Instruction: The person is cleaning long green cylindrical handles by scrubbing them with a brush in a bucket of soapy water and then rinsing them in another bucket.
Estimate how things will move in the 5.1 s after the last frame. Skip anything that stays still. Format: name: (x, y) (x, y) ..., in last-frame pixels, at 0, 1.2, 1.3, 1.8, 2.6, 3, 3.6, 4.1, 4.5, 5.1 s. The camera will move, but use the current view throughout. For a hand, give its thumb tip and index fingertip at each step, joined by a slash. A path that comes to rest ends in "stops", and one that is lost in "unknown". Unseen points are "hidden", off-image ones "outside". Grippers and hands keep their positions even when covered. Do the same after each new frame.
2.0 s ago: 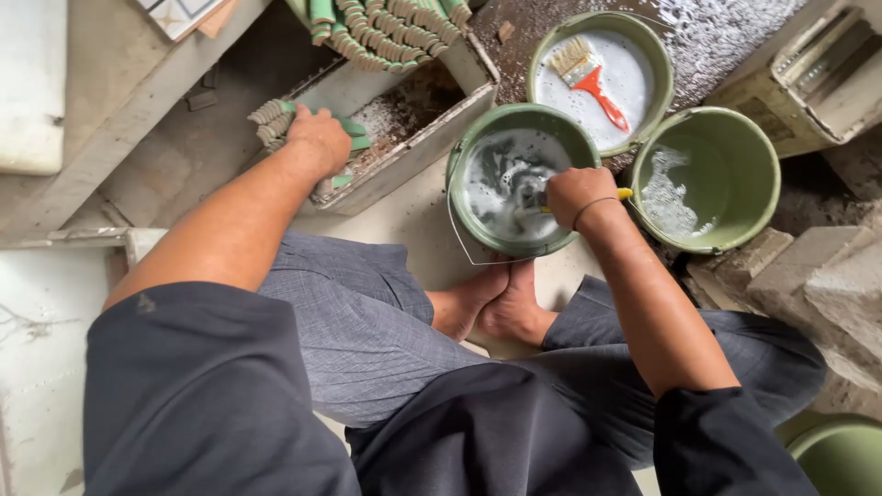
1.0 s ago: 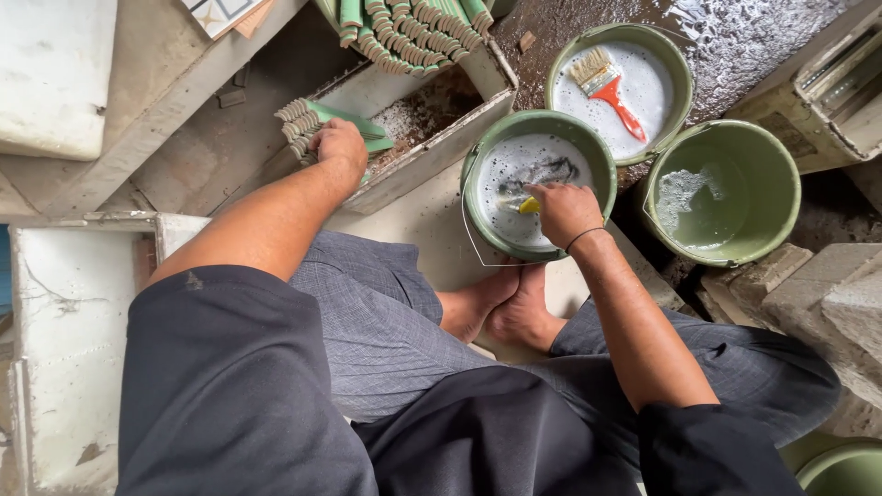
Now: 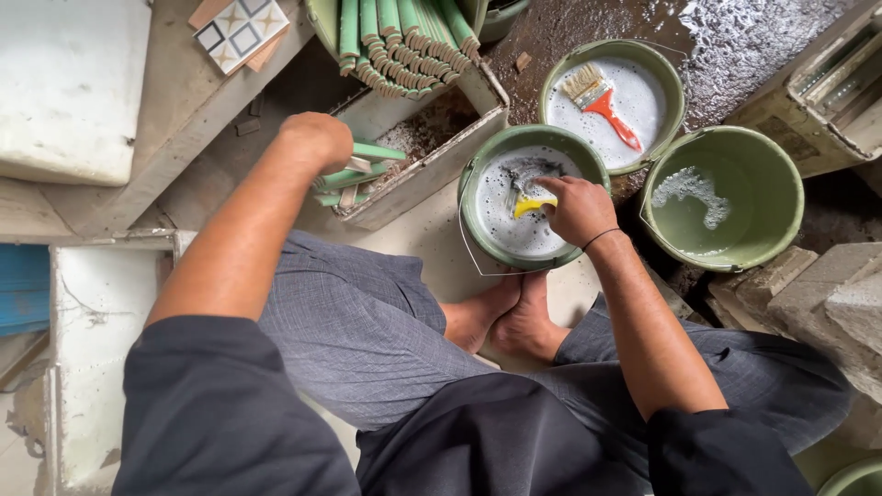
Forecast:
green strip with tan underside: (369, 152) (574, 100) (561, 101) (563, 66) stops
green strip with tan underside: hidden hidden hidden hidden (368, 147) (350, 148) (521, 92) (583, 114) hidden hidden
left hand: (339, 143)/(330, 155) (563, 93)/(555, 99) (554, 71)/(553, 77) (416, 132)/(412, 130) (353, 147)/(346, 157) (321, 135)/(321, 142) (483, 85)/(487, 92) (575, 90)/(577, 100) (508, 132)/(493, 131) (379, 179)/(372, 178)
right hand: (545, 208)/(536, 181) (633, 167)/(635, 142) (631, 166)/(632, 142) (600, 172)/(598, 149) (583, 186)/(575, 159) (585, 185)/(577, 158) (575, 191)/(569, 164) (553, 200)/(541, 175) stops

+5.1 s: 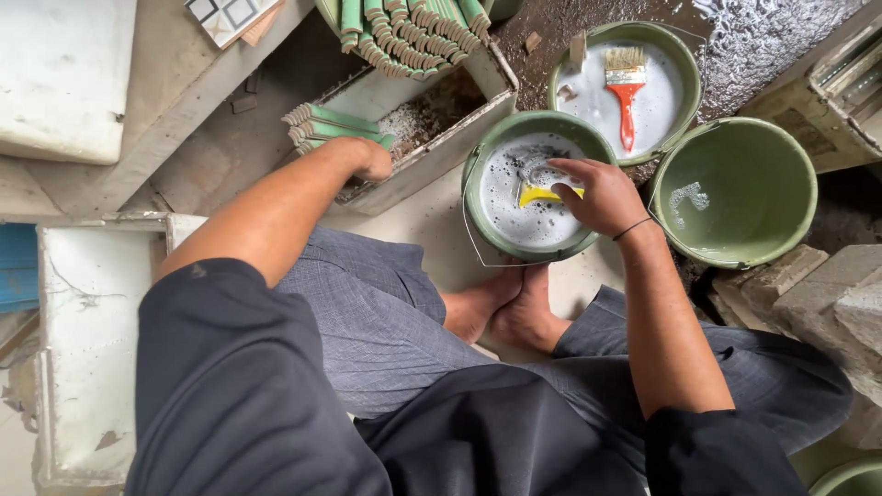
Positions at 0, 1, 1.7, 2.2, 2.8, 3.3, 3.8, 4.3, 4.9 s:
orange-red paintbrush: (626, 94) (626, 94) (626, 94) (626, 94) (626, 94) (634, 116) (673, 100) (662, 104) (653, 120)
green strip with tan underside: (372, 149) (348, 157) hidden hidden (586, 139) (588, 117) (603, 89) (608, 95) (614, 100)
left hand: (382, 165)/(375, 163) (325, 125)/(323, 140) unknown

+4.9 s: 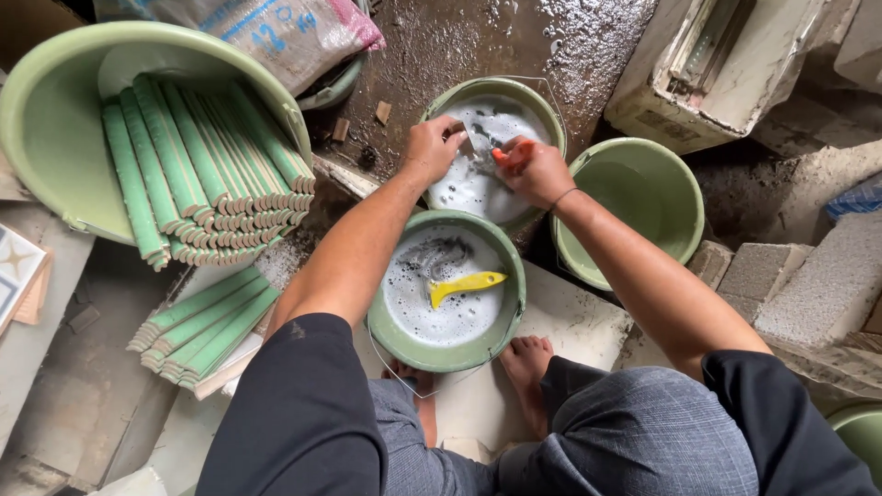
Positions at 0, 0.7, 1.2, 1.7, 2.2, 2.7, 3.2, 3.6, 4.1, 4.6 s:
orange-red paintbrush: (504, 153) (545, 109) (523, 124) (535, 109) (520, 108) (513, 116) (517, 114) (523, 103) (522, 126) (545, 99)
green strip with tan underside: (462, 139) (478, 153) (475, 160) (479, 157) (476, 155) (475, 156) (471, 159) (473, 148) (475, 141) (477, 122)
left hand: (466, 137)/(465, 130) (469, 159)/(483, 150) (479, 159)/(490, 157) (477, 158)/(487, 157) (476, 155)/(486, 152) (480, 151)/(486, 150) (485, 154)/(489, 157) (482, 150)/(486, 147) (467, 146)/(476, 146) (471, 113)/(478, 92)
right hand: (502, 168)/(505, 159) (524, 132)/(520, 113) (505, 138)/(513, 130) (511, 111)/(523, 112) (509, 104)/(521, 110) (502, 103)/(516, 108) (499, 106)/(512, 112) (517, 95)/(528, 100) (518, 105)/(523, 114) (557, 77)/(549, 95)

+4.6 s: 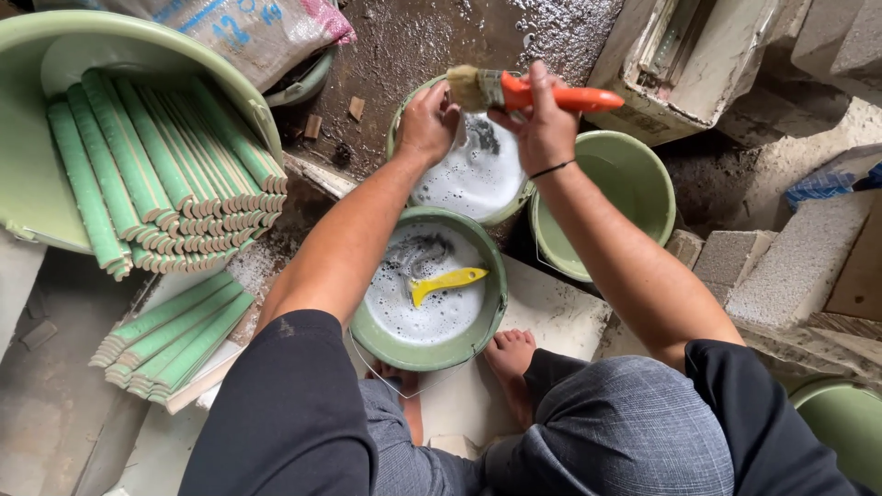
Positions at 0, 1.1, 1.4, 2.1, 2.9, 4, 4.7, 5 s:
orange-red paintbrush: (524, 92) (515, 106) (520, 127) (505, 88) (511, 91) (550, 116) (501, 124) (502, 148)
green strip with tan underside: (456, 117) (457, 111) (452, 101) (470, 123) (467, 130) (428, 52) (462, 139) (447, 104)
left hand: (450, 108)/(456, 87) (447, 114)/(460, 91) (443, 97)/(449, 77) (450, 109)/(461, 96) (454, 121)/(460, 106) (401, 41)/(406, 18) (461, 134)/(470, 144) (460, 118)/(456, 122)
right hand: (535, 70)/(527, 89) (520, 79)/(517, 97) (527, 101)/(524, 117) (520, 66)/(514, 87) (522, 71)/(514, 88) (555, 91)/(553, 103) (486, 112)/(482, 103) (488, 136)/(487, 128)

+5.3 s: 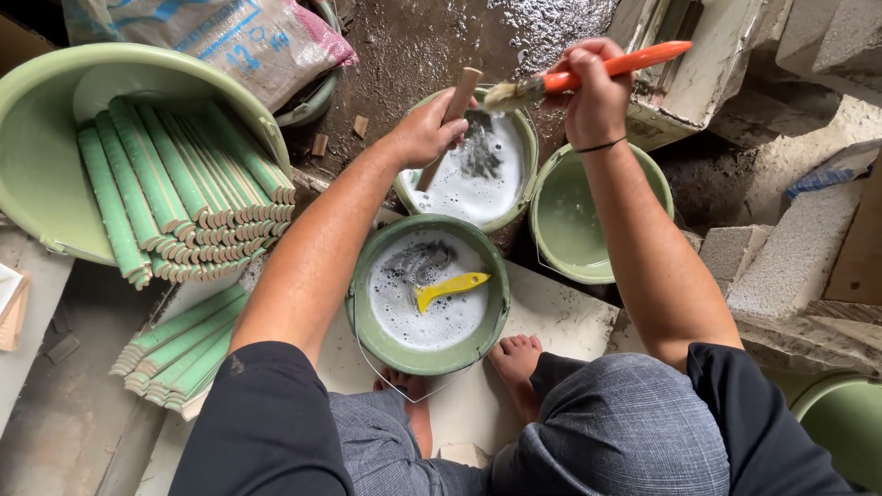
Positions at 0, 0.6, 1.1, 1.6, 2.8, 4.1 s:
orange-red paintbrush: (572, 79) (545, 98) (543, 121) (577, 89) (527, 128) (513, 139)
green strip with tan underside: (448, 128) (420, 133) (420, 137) (473, 117) (461, 107) (434, 83)
left hand: (465, 122)/(476, 108) (459, 107)/(450, 134) (461, 107)/(449, 138) (479, 98)/(485, 97) (455, 79)/(468, 70) (408, 32)/(436, 30)
right hand: (575, 56)/(569, 55) (548, 82)/(549, 86) (553, 98)/(551, 106) (598, 67)/(583, 80) (537, 94)/(533, 111) (524, 106)/(516, 125)

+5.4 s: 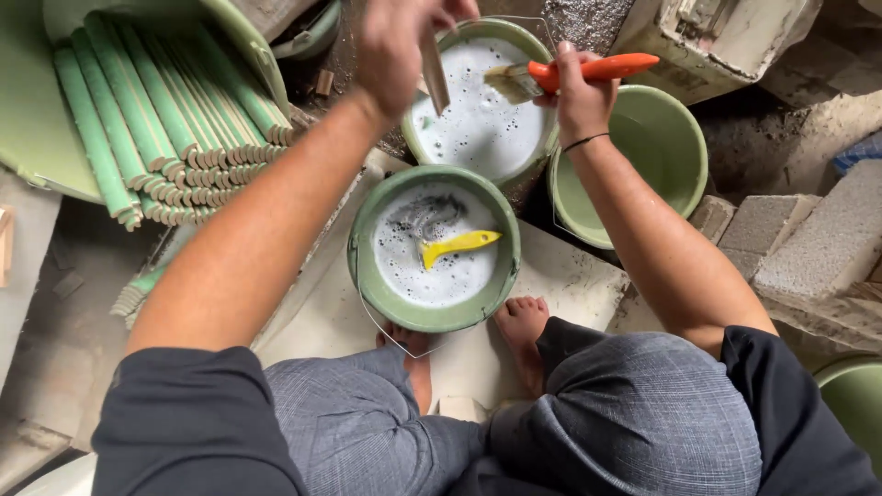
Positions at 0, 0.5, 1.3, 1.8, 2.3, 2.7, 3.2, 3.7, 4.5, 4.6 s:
orange-red paintbrush: (555, 74) (553, 73) (536, 90) (530, 89) (532, 98) (544, 69) (518, 84) (539, 73) (535, 66) (525, 62)
green strip with tan underside: (422, 83) (422, 83) (421, 88) (421, 92) (464, 100) (472, 96) (469, 115) (469, 109) (460, 91) (456, 86)
green strip with tan underside: (433, 69) (440, 208) (404, 203) stops
left hand: outside/(472, 18) (463, 197)/(494, 203) (415, 87)/(428, 75) (417, 61)/(423, 81) (478, 115)/(479, 92) (477, 103)/(484, 85) (469, 98)/(479, 97) (476, 121)/(480, 99) (464, 104)/(467, 88) (467, 94)/(470, 80)
right hand: (563, 42)/(559, 65) (563, 38)/(557, 66) (530, 60)/(535, 80) (517, 66)/(522, 82) (526, 72)/(530, 87) (554, 35)/(548, 66) (515, 56)/(513, 80) (547, 44)/(543, 73) (547, 32)/(538, 58) (539, 31)/(531, 54)

